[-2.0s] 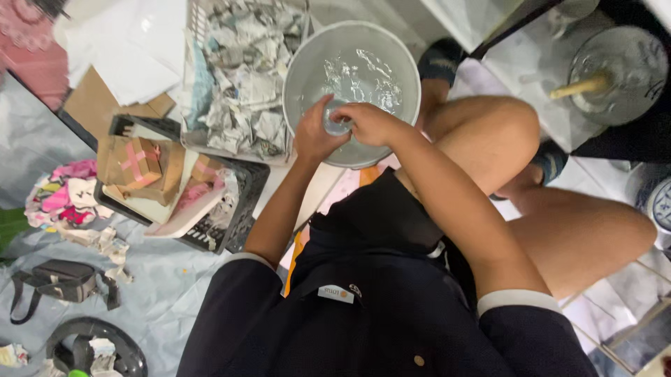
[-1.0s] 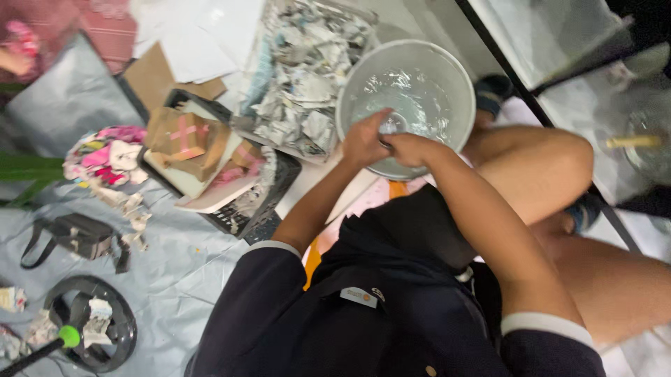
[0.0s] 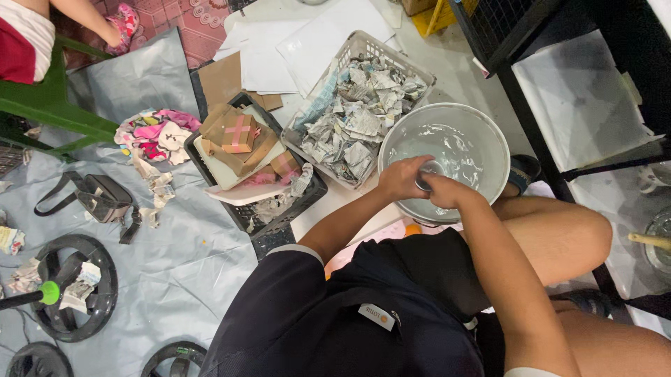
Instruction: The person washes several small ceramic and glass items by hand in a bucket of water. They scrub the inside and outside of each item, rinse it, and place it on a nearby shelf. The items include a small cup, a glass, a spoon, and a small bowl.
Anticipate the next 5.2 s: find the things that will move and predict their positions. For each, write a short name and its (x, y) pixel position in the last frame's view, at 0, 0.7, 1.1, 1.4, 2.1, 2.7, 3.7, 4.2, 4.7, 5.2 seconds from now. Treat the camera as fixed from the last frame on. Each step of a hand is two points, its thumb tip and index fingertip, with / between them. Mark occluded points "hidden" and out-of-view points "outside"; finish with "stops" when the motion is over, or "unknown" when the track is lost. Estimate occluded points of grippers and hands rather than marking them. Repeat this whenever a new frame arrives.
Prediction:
left hand: (430, 196)/(432, 158) (431, 193)/(429, 155) (429, 193)/(430, 156) (429, 195)/(432, 156) (431, 198)/(432, 162) (431, 203)/(431, 165) (431, 202)/(431, 164) (426, 202)/(430, 164) (428, 198)/(428, 163) (419, 188)/(432, 156)
right hand: (430, 194)/(416, 175) (435, 191)/(423, 180) (426, 194)/(415, 178) (437, 194)/(426, 180) (429, 196)/(416, 187) (432, 198)/(424, 187) (436, 190)/(431, 191) (432, 193)/(426, 192) (445, 195)/(433, 188) (462, 185)/(453, 172)

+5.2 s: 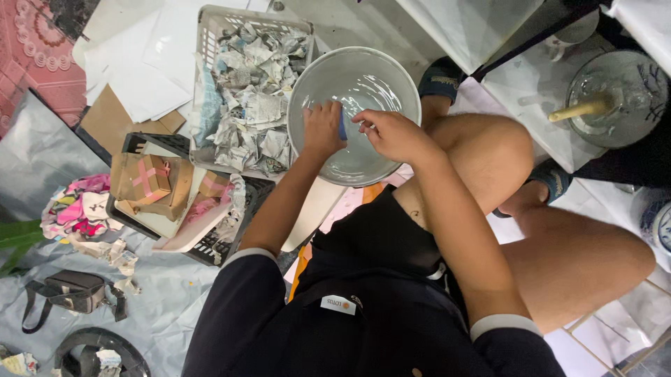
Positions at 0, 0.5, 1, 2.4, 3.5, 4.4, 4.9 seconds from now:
small blue cup with white interior: (338, 124) (357, 116) (364, 99) (352, 127) stops
left hand: (343, 143)/(340, 106) (374, 124)/(365, 115) (381, 101)/(357, 82) (365, 144)/(352, 109) (364, 147)/(350, 111) (364, 134)/(347, 106) (368, 141)/(349, 108)
right hand: (369, 130)/(355, 120) (364, 134)/(352, 124) (363, 137)/(355, 128) (357, 152)/(346, 139) (357, 148)/(356, 141) (364, 147)/(350, 136) (368, 150)/(355, 142)

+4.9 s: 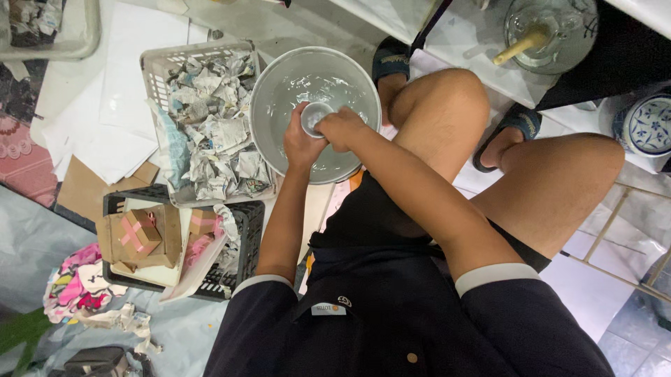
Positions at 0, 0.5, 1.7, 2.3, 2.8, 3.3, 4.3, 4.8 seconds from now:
small blue cup with white interior: (316, 119) (315, 117) (320, 132) (311, 94) (318, 123) (319, 131) (323, 116) (322, 118)
left hand: (336, 129)/(308, 103) (329, 127)/(305, 101) (339, 149)/(318, 121) (329, 105)/(301, 75) (339, 138)/(312, 103) (333, 140)/(315, 111) (323, 123)/(311, 97) (332, 131)/(315, 100)
right hand: (340, 140)/(326, 136) (333, 139)/(317, 133) (331, 116)/(318, 104) (334, 94)/(322, 88) (329, 127)/(316, 120) (328, 155)/(313, 141) (328, 141)/(321, 133) (336, 138)/(318, 132)

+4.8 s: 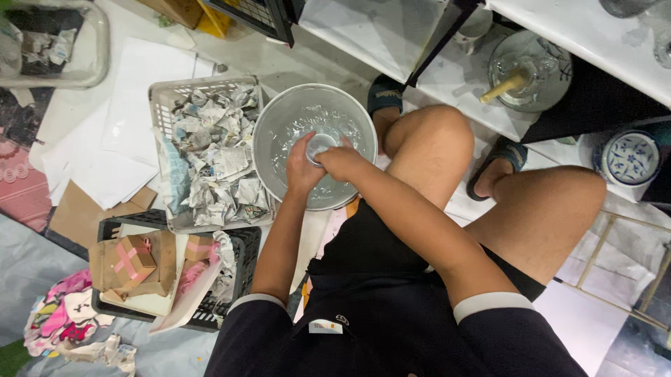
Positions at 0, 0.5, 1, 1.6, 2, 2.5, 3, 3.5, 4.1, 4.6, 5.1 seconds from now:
small blue cup with white interior: (321, 149) (321, 144) (324, 146) (304, 152) (310, 133) (301, 167) (307, 94) outside outside outside outside
left hand: (330, 161)/(314, 133) (331, 158)/(313, 129) (332, 161)/(318, 129) (308, 166)/(307, 131) (316, 143)/(320, 135) (303, 182)/(314, 149) (327, 116)/(301, 69) outside outside (420, 107)/(421, 96) (463, 66)/(463, 43)
right hand: (334, 167)/(317, 161) (336, 166)/(320, 160) (337, 167)/(327, 162) (336, 140)/(326, 137) (339, 127)/(324, 113) (338, 143)/(325, 128) (355, 113)/(355, 69) (445, 92)/(474, 29) (471, 126)/(492, 93) (500, 136)/(521, 111) (503, 152)/(522, 130)

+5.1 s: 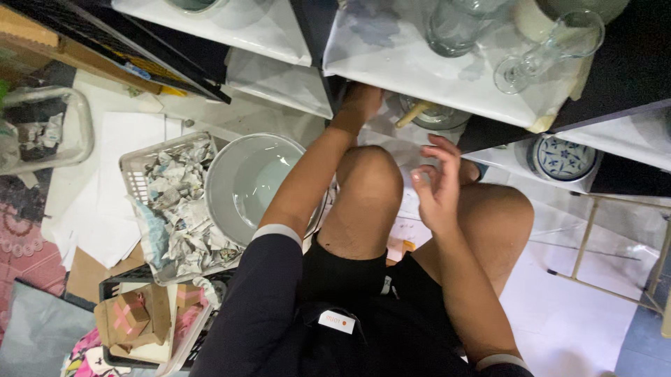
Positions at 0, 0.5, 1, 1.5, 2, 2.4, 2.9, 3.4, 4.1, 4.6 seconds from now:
white patterned teacup with handle: hidden (373, 97) (277, 174) (277, 179) (269, 169) (256, 169) (274, 175) (265, 185) stops
left hand: (390, 85)/(387, 63) (380, 118)/(371, 94) (258, 166)/(270, 174) (288, 179)/(274, 175) (283, 185)/(274, 170) (266, 192)/(261, 186) (288, 204)/(251, 183) (281, 198)/(243, 175) (279, 199)/(245, 181) (279, 202)/(248, 182)
right hand: (414, 173)/(426, 149) (390, 175)/(397, 148) (343, 180)/(341, 160) (257, 161)/(251, 149) (279, 178)/(275, 174) (264, 165)/(262, 144) (273, 164)/(272, 165) (273, 179)/(268, 169) (298, 202)/(286, 200) (294, 200)/(284, 203)

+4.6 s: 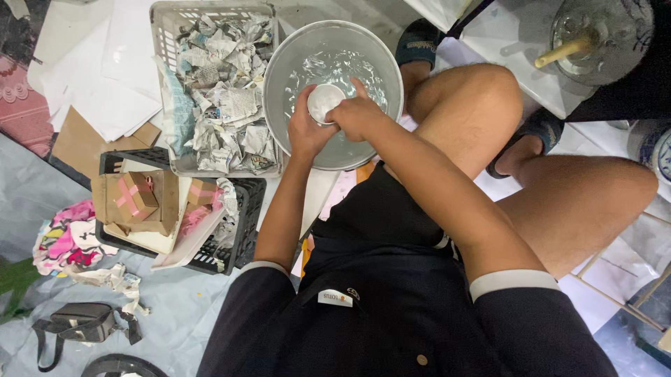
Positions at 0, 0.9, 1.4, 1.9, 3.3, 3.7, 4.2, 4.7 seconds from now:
white patterned teacup with handle: (326, 104) (329, 109) (318, 109) (344, 105) (344, 98) (340, 99) stops
left hand: (341, 122)/(314, 86) (325, 126)/(322, 90) (320, 124)/(324, 94) (355, 128)/(337, 82) (354, 118)/(328, 82) (348, 115)/(322, 83) stops
right hand: (352, 126)/(336, 126) (357, 105)/(334, 97) (352, 93)/(330, 77) (354, 100)/(340, 86) (363, 125)/(339, 104) (356, 128)/(349, 119) (358, 126)/(342, 122) (353, 127)/(338, 118)

